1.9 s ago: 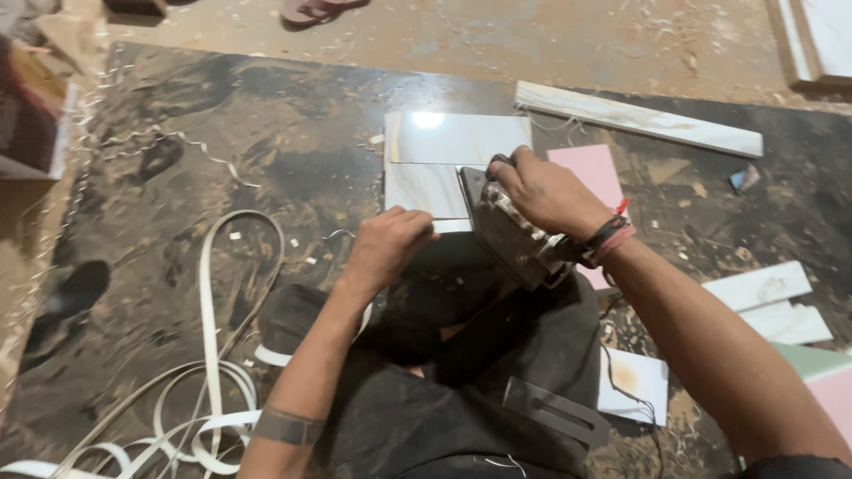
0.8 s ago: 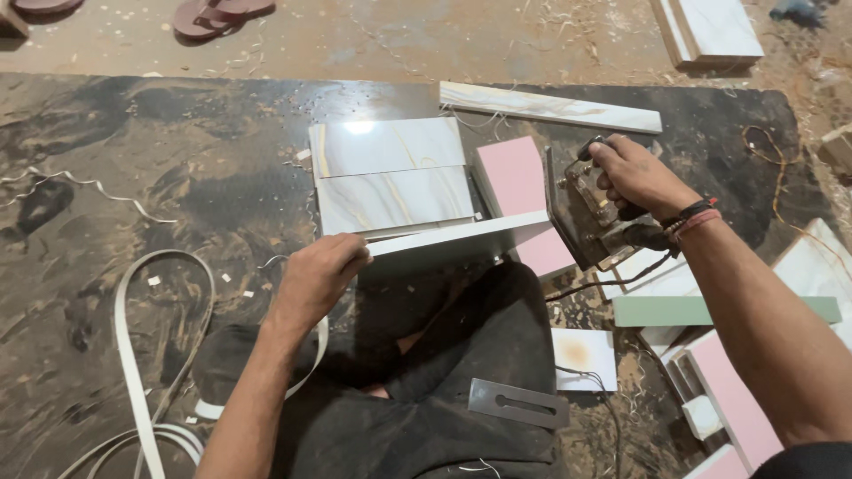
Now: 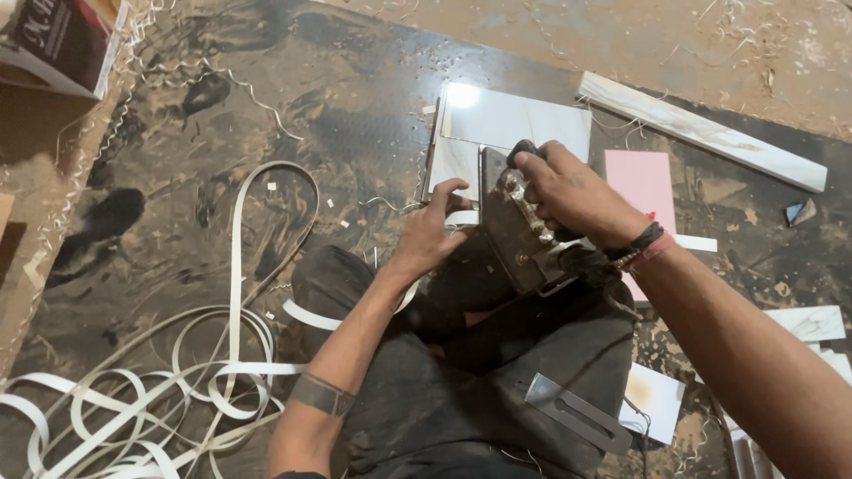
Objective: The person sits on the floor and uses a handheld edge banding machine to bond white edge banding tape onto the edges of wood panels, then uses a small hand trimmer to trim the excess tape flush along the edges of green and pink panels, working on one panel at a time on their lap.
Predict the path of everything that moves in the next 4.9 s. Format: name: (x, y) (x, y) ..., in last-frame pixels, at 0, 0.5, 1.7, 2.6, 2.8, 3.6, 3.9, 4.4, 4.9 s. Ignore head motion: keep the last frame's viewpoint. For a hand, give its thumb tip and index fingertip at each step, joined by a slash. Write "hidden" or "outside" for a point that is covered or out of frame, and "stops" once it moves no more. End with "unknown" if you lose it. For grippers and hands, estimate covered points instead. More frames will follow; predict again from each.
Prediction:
metal clothes iron: (526, 226) (520, 219) (523, 217) (519, 218) (521, 214) (769, 304) outside (639, 439) (668, 403)
square green panel: (477, 255) (473, 253) (489, 266) (480, 268) (473, 264) (546, 238) (538, 243) (504, 236) (524, 244)
long white edge banding tape: (233, 353) (216, 359) (215, 365) (267, 287) stops
left hand: (476, 228)/(463, 179) (489, 207)/(479, 213) (499, 200)/(482, 199) (491, 226)/(496, 187) (487, 222)/(488, 190) (477, 224)/(474, 204) (444, 229)/(444, 201) (407, 219)/(405, 205) (429, 235)/(433, 208)
right hand: (519, 156)/(526, 180) (530, 149)/(536, 171) (534, 143)/(543, 160) (522, 145)/(532, 167) (523, 149)/(533, 173) (790, 237)/(773, 261) outside/(663, 471) (646, 398)/(635, 412) (704, 265)/(704, 256)

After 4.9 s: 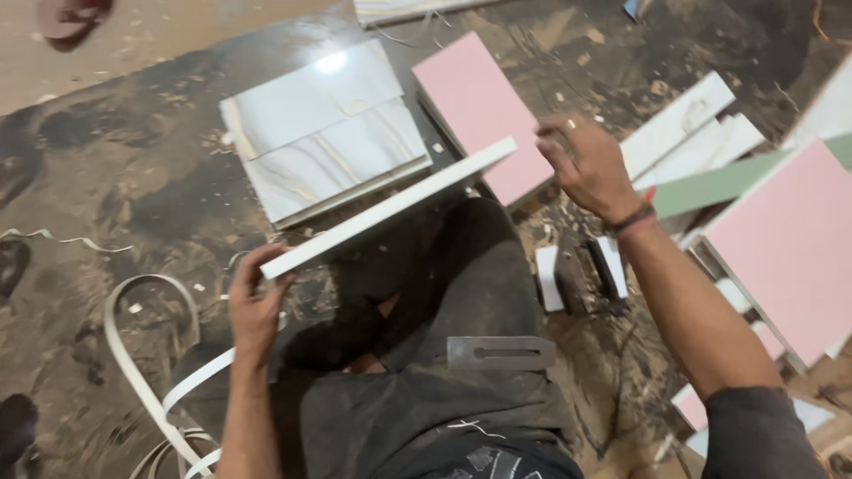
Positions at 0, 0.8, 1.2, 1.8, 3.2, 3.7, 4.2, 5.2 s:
square green panel: (389, 220) (414, 196) (393, 205) (385, 209) (414, 238) (426, 274) (391, 249) (420, 339)
slotted metal trimming blade: (501, 353) (501, 353) (501, 353) (501, 353) (501, 353) hidden hidden (608, 396)
left hand: (293, 273)/(279, 247) (331, 238)/(310, 209) (366, 229)/(320, 177) (433, 204)/(412, 130) (297, 267)/(327, 258) (340, 315)/(341, 294) (302, 311)/(292, 280) (338, 247)/(301, 218)
right hand: (542, 143)/(543, 130) (172, 292)/(191, 258) (447, 114)/(453, 106) (458, 115)/(457, 125) (505, 163)/(486, 171) (557, 257)/(546, 220) (559, 368)/(557, 359) (602, 363)/(587, 357)

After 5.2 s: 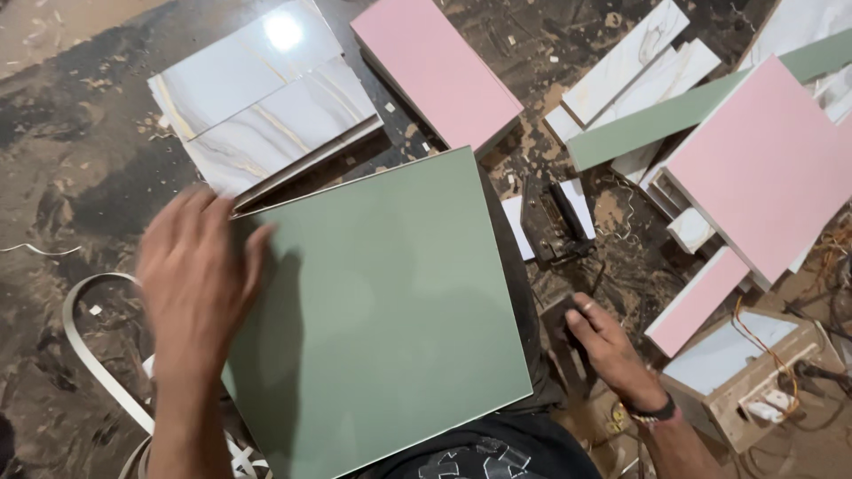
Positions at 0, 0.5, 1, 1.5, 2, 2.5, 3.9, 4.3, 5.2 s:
square green panel: (373, 313) (371, 309) (364, 307) (375, 311) (379, 317) (378, 319) (315, 262) (350, 301) (355, 296)
slotted metal trimming blade: (570, 346) (556, 369) (524, 272) (568, 178) (572, 166) (569, 164) (561, 258) (586, 348) (539, 297)
thin curly white tape trimming: hidden hidden (516, 307) (507, 256) (512, 254) (507, 251) (472, 331) (491, 387) (505, 385)
left hand: (271, 228)/(227, 200) (423, 192)/(382, 187) (426, 187)/(391, 180) (433, 182)/(399, 176) (439, 183)/(402, 181) (435, 182)/(399, 181) (288, 83)/(276, 91) (383, 143)/(361, 146) (396, 145)/(376, 144)
right hand: (569, 315)/(556, 310) (544, 362)/(543, 342) (526, 256)/(523, 241) (519, 151)/(511, 138) (523, 146)/(513, 134) (511, 155)/(501, 139) (554, 255)/(537, 244) (584, 338)/(575, 321) (532, 283)/(528, 269)

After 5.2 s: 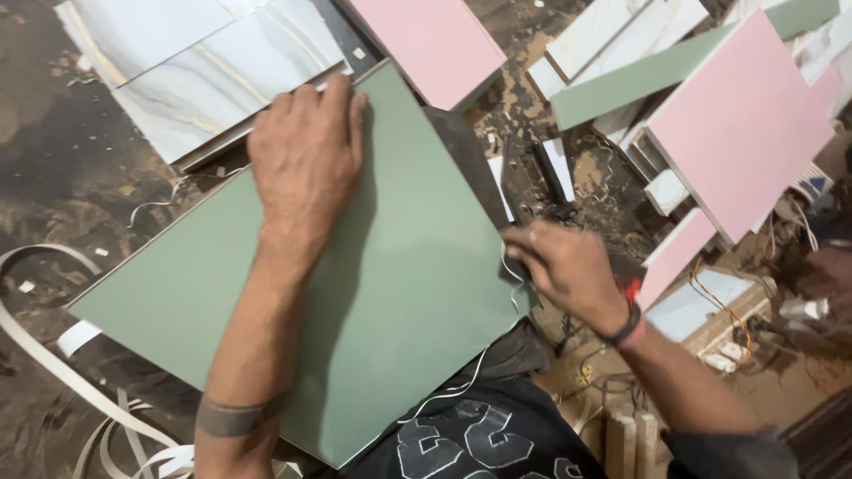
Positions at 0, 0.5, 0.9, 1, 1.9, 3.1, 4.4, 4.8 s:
square green panel: (319, 273) (333, 284) (344, 285) (343, 289) (349, 292) (295, 239) (338, 284) (381, 282)
slotted metal trimming blade: (522, 270) (524, 102) (505, 96) (505, 96) (502, 46) (542, 270) (472, 22) (550, 64)
thin curly white tape trimming: (482, 357) (487, 276) (476, 270) (479, 282) (491, 277) (508, 348) (476, 375) (485, 356)
left hand: (361, 98)/(336, 96) (364, 89)/(342, 95) (374, 89)/(351, 95) (372, 93)/(349, 98) (385, 94)/(362, 100) (324, 28)/outside (390, 86)/(368, 56) (160, 221)/(49, 208)
right hand: (510, 252)/(506, 237) (424, 93)/(417, 82) (426, 76)/(415, 58) (421, 83)/(410, 64) (418, 68)/(405, 56) (539, 255)/(531, 240) (391, 42)/(378, 30) (465, 84)/(454, 72)

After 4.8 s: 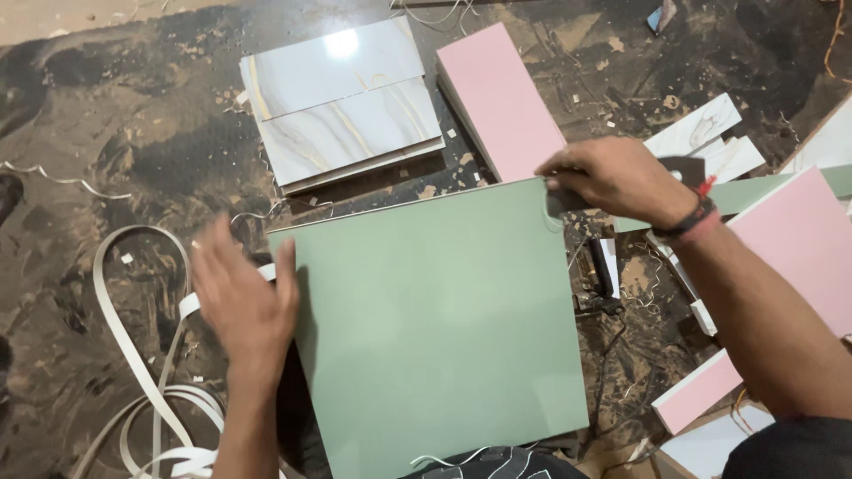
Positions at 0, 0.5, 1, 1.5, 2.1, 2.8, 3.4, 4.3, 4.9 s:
square green panel: (437, 333) (403, 262) (397, 309) (405, 325) (403, 333) (416, 332) (422, 334) (430, 325) (517, 313)
slotted metal trimming blade: (626, 184) (609, 270) (596, 379) (580, 159) (564, 92) (484, 101) (598, 131) (609, 203) (608, 431)
left hand: (291, 235)/(221, 207) (372, 123)/(358, 93) (458, 189)/(455, 158) (464, 182)/(460, 152) (465, 188)/(445, 158) (349, 213)/(330, 227) (345, 223)/(331, 224) (258, 267)/(236, 256) (418, 225)/(424, 217)
right hand: (549, 183)/(541, 172) (605, 253)/(596, 238) (574, 351)/(566, 333) (505, 146)/(499, 134) (477, 165)/(475, 159) (421, 176)/(419, 178) (501, 150)/(488, 146) (594, 212)/(592, 202) (591, 413)/(575, 379)

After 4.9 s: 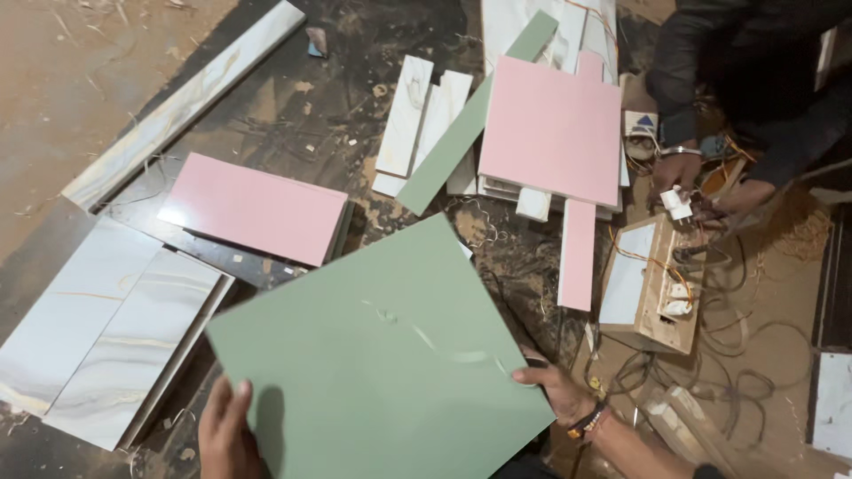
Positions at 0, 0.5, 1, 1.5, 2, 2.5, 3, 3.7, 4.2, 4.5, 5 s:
square green panel: (386, 366) (540, 161) (556, 136) (466, 167) stops
slotted metal trimming blade: (543, 369) (509, 269) (508, 197) (387, 249) (353, 271) (349, 253) (340, 269) (449, 329) (469, 342) (451, 332) (460, 297)
rectangular pink panel: (253, 209) (253, 209) (253, 209) (253, 209) (266, 216) (263, 224) (243, 233) (298, 344) (348, 431) stops
left hand: (245, 380)/(253, 362) (201, 397)/(194, 372) (255, 438)/(253, 419) (245, 439)/(237, 434) (287, 454)/(279, 446) (268, 347)/(273, 342) (270, 256)/(260, 264) (204, 409)/(209, 378) (316, 431)/(293, 406) (342, 396)/(313, 375) (344, 394)/(312, 376)
right hand: (518, 371)/(495, 350) (527, 226)/(521, 220) (518, 164)/(516, 165) (364, 251)/(361, 230) (315, 246)/(331, 250) (324, 251)/(325, 201) (285, 256)/(291, 216) (451, 262)/(419, 291) (457, 320)/(450, 308) (436, 321)/(428, 313) (417, 311)/(415, 306)

